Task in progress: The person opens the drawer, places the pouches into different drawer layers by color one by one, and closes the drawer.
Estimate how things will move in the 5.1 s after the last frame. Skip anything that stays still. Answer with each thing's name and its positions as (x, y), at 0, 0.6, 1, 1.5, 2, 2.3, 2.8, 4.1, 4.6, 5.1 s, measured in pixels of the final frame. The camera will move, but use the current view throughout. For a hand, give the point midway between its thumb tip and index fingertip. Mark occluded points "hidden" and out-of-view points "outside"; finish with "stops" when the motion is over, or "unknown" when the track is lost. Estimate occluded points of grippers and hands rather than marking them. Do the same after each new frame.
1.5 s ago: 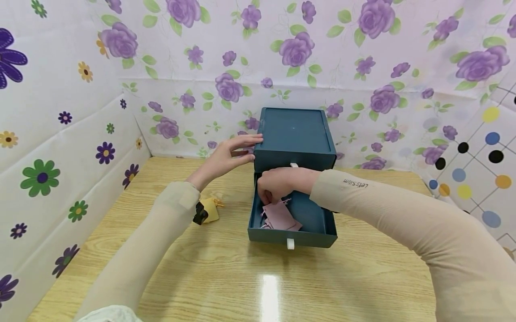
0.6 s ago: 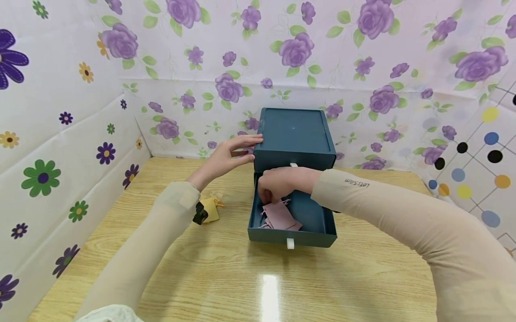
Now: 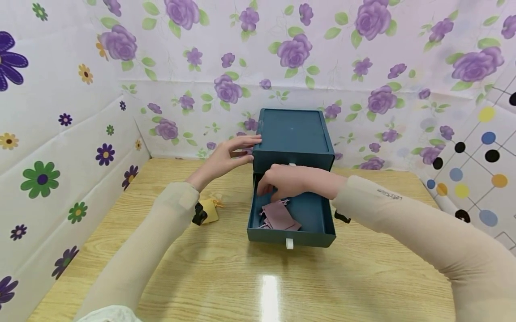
teal middle drawer with white tab: (291, 217) (291, 217) (291, 217) (291, 217) (291, 217) (293, 215) (293, 215) (291, 202) (291, 198) (291, 194)
right hand: (260, 198) (277, 196) (293, 205) (297, 225) (294, 241) (290, 243) (285, 242) (287, 221) (287, 216) (287, 209)

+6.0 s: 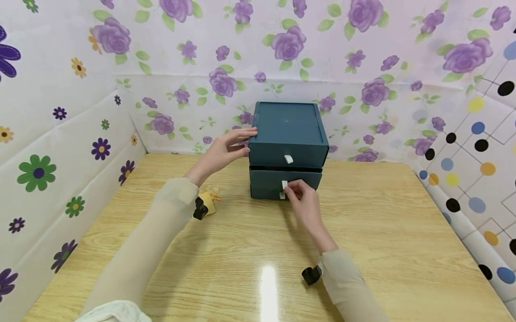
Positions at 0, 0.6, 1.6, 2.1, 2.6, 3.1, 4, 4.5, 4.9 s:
right hand: (282, 187) (281, 182) (281, 182) (281, 182) (289, 178) (320, 151) (324, 138) (326, 140) (319, 142)

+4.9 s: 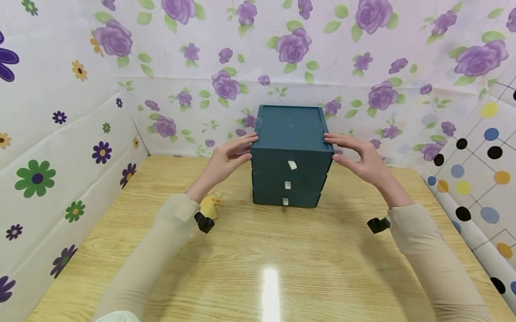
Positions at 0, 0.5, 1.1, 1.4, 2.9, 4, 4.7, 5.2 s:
left hand: (252, 148) (244, 151) (211, 176) (205, 187) (251, 207) (281, 206) stops

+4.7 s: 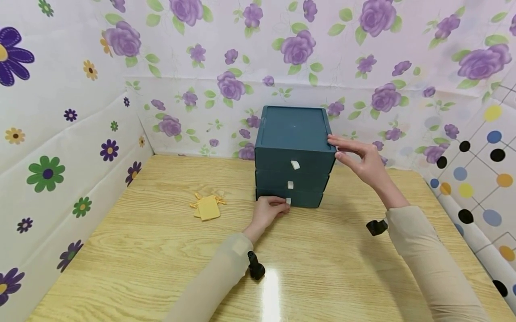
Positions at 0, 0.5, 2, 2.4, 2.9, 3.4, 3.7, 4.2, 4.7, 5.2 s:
teal bottom drawer with white tab: (289, 200) (289, 200) (289, 211) (289, 213) (288, 214) (288, 214) (287, 215) (287, 219) stops
left hand: (285, 202) (285, 205) (284, 226) (284, 229) (283, 231) (282, 229) (282, 231) (282, 238) (283, 244) (262, 245)

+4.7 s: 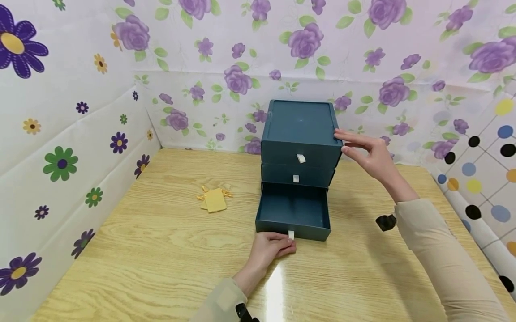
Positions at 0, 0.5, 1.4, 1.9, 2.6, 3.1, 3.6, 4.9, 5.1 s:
yellow drawstring pouch: (215, 200) (215, 200) (215, 200) (215, 200) (215, 202) (216, 202) (221, 192) (286, 196) (293, 197)
left hand: (288, 237) (267, 238) (220, 191) (213, 194) (214, 198) (214, 197) (221, 187) (285, 190) (292, 191)

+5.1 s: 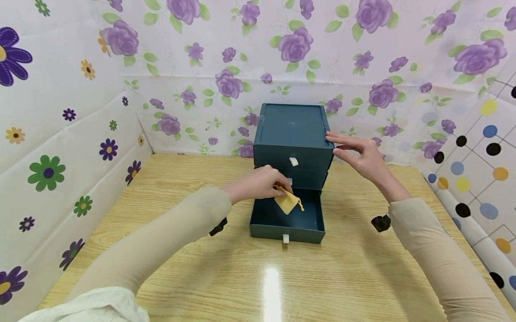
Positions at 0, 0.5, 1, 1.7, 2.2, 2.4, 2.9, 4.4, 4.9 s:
yellow drawstring pouch: (286, 200) (300, 205) (305, 207) (309, 211) (297, 219) stops
left hand: (285, 194) (300, 199) (307, 202) (312, 205) (311, 204) (311, 204) (303, 206) (239, 181) (221, 185)

